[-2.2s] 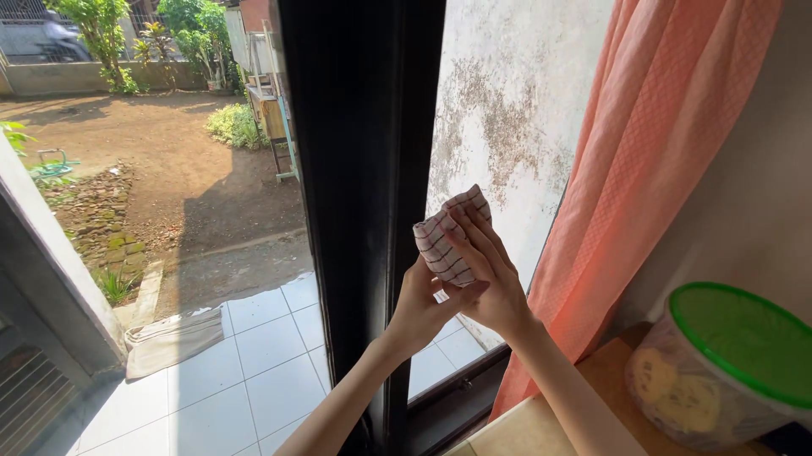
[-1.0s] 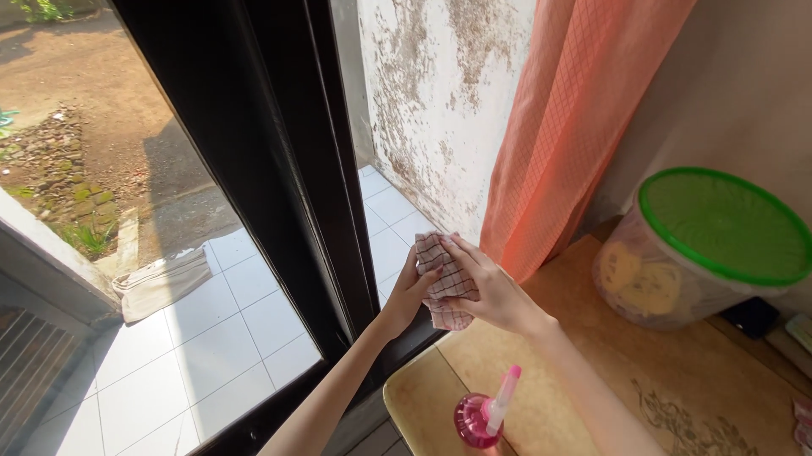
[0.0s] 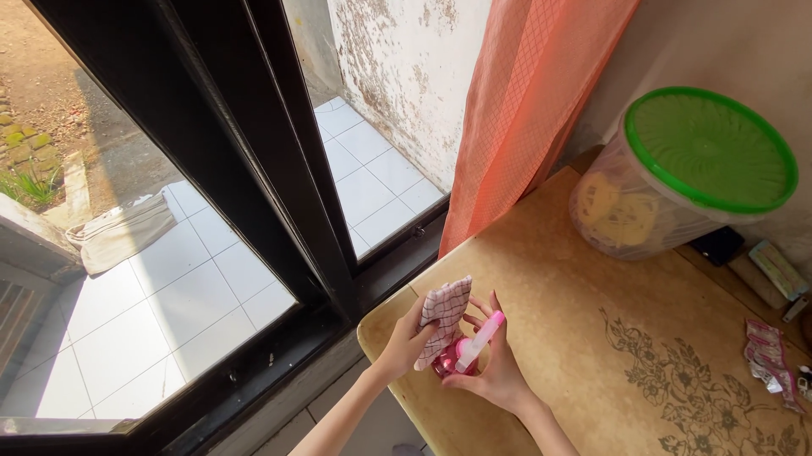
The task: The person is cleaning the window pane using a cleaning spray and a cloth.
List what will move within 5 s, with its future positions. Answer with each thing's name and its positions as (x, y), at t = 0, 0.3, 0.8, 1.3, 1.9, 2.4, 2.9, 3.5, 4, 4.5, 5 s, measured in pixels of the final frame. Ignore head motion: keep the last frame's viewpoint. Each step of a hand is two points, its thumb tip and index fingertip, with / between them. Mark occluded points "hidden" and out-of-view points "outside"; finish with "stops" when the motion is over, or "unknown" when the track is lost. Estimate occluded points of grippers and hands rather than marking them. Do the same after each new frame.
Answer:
pink and white checkered cloth: (443, 319) (438, 322) (388, 218) (317, 118) (303, 136) (345, 170) (351, 203) (402, 221) (432, 244) (453, 255) (433, 172)
pink spray bottle: (463, 353) (461, 349) (418, 221) (344, 103) (379, 135) (415, 159) (408, 219) (434, 250) (457, 268) (465, 293) (465, 293)
left hand: (434, 325)/(439, 293) (434, 338)/(449, 312) (385, 239)/(395, 213) (321, 126)/(329, 107) (282, 128)/(288, 117) (326, 148)/(349, 148) (332, 185)/(343, 178) (393, 212)/(408, 200) (429, 235)/(441, 225) (447, 241)/(456, 232) (425, 166)/(431, 145)
right hand: (442, 389)/(489, 293) (450, 337)/(468, 276) (425, 184)/(423, 164) (344, 78)/(324, 47) (362, 88)/(352, 82) (417, 115)/(407, 113) (394, 196)/(394, 197) (419, 225)/(421, 215) (445, 249)/(457, 231) (481, 297)/(497, 227) (428, 165)/(439, 127)

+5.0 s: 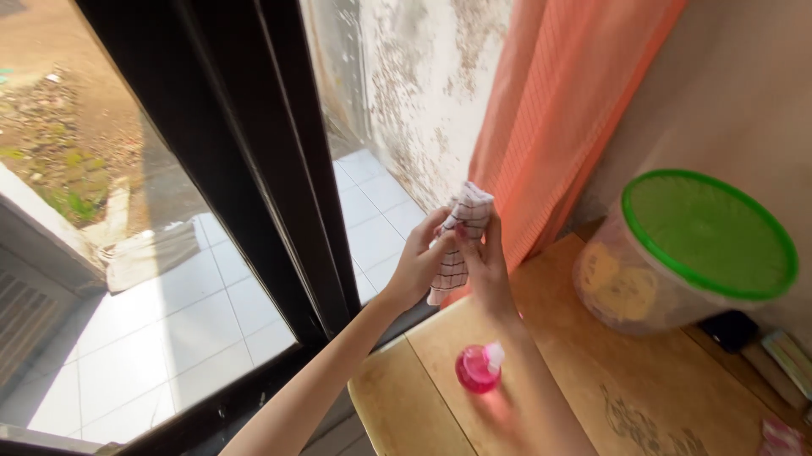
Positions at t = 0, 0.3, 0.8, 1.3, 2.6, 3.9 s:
pink and white checkered cloth: (459, 238) (435, 142) (390, 10) (402, 33) (433, 63) (375, 42)
left hand: (453, 232)/(459, 213) (416, 138)/(422, 97) (368, 109)/(362, 69) (328, 108)/(323, 60) (318, 70)/outside (315, 87)/(313, 13)
right hand: (456, 233)/(469, 199) (449, 132)/(435, 121) (394, 20)/outside (371, 20)/outside (398, 48)/(436, 15) (331, 44)/(331, 0)

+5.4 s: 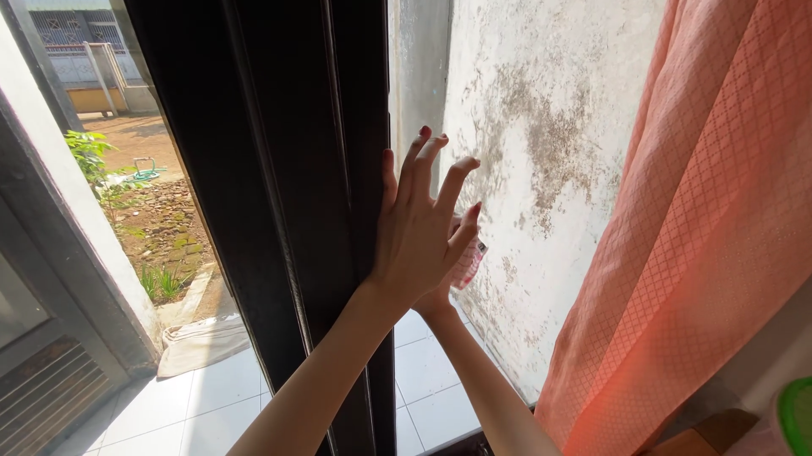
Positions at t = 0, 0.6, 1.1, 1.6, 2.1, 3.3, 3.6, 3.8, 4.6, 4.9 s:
pink and white checkered cloth: (467, 257) (473, 227) (494, 282) (447, 305) (480, 254) (447, 303) (468, 309) (468, 310) (453, 319) (486, 278)
left hand: (480, 208)/(473, 161) (476, 227)/(471, 163) (437, 202)/(481, 150) (474, 213)/(483, 153) (446, 207)/(486, 153) (484, 232)/(484, 156) (476, 235)/(491, 159) (475, 236)/(493, 160) (481, 234)/(486, 155) (477, 235)/(478, 155)
right hand: (421, 260)/(444, 225) (438, 256)/(461, 234) (479, 256)/(511, 244) (397, 313)/(419, 277) (422, 237)/(472, 209) (398, 320)/(409, 290) (417, 327)/(420, 300) (422, 328)/(423, 301) (409, 334)/(418, 302) (462, 268)/(491, 246)

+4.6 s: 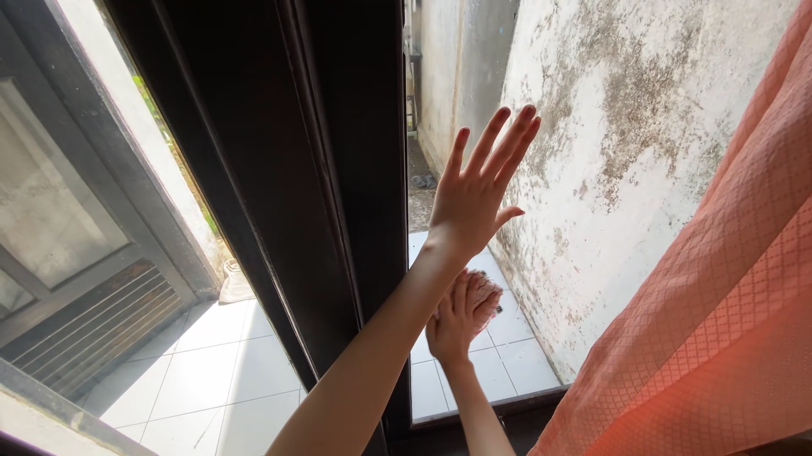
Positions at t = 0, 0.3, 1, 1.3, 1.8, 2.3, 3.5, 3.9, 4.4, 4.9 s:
pink and white checkered cloth: (477, 299) (519, 263) (501, 295) (473, 297) (469, 317) (470, 347) (555, 210) (550, 228) (543, 115) (520, 238)
left hand: (521, 216)/(538, 126) (516, 216)/(529, 124) (455, 302)/(450, 251) (440, 307)/(452, 262) (441, 304)/(453, 268) (443, 311)/(454, 279) (443, 298)/(443, 251) (447, 302)/(443, 254) (447, 305)/(449, 258) (452, 313)/(461, 268)
right hand: (430, 305)/(444, 275) (494, 248)/(531, 230) (497, 283)/(531, 284) (443, 291)/(477, 270) (479, 309)/(467, 314) (455, 333)/(470, 335) (535, 185)/(602, 172) (530, 213)/(580, 188) (492, 93)/(543, 47) (491, 263)/(454, 251)

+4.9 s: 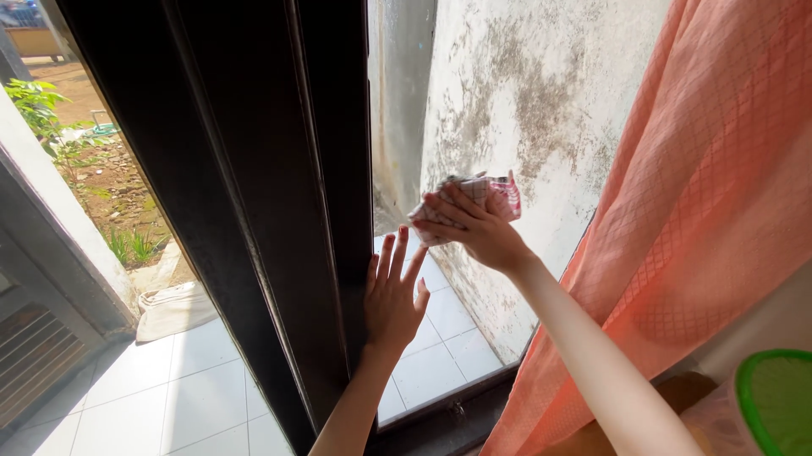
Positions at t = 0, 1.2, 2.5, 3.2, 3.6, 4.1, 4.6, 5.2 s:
pink and white checkered cloth: (469, 204) (515, 455) (279, 394) outside outside outside outside outside
pink spray bottle: hidden outside (290, 394) outside outside outside outside outside
left hand: (421, 280)/(424, 238) (489, 453)/(488, 423) (271, 383)/(286, 357) outside outside outside outside outside
right hand: (447, 230)/(416, 224) outside/(563, 436) (277, 391)/(278, 361) outside outside outside outside outside

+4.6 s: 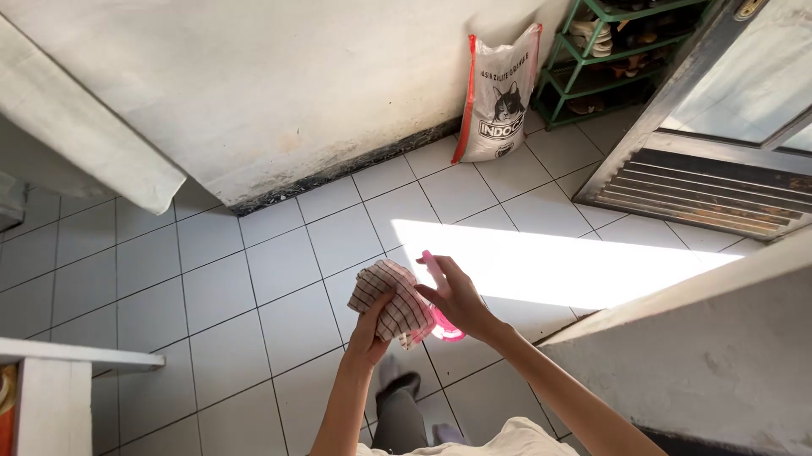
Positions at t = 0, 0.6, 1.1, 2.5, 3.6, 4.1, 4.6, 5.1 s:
pink and white checkered cloth: (392, 301) (391, 184) (432, 140) (561, 311) outside outside outside outside
pink spray bottle: (443, 308) (414, 202) (441, 156) (542, 289) outside outside outside outside
left hand: (386, 295)/(393, 287) (377, 169)/(403, 178) (424, 121)/(448, 138) (596, 309)/(572, 335) outside outside outside outside
right hand: (415, 289)/(416, 256) (399, 193)/(406, 167) (431, 147)/(445, 127) (553, 288)/(578, 301) outside outside outside outside

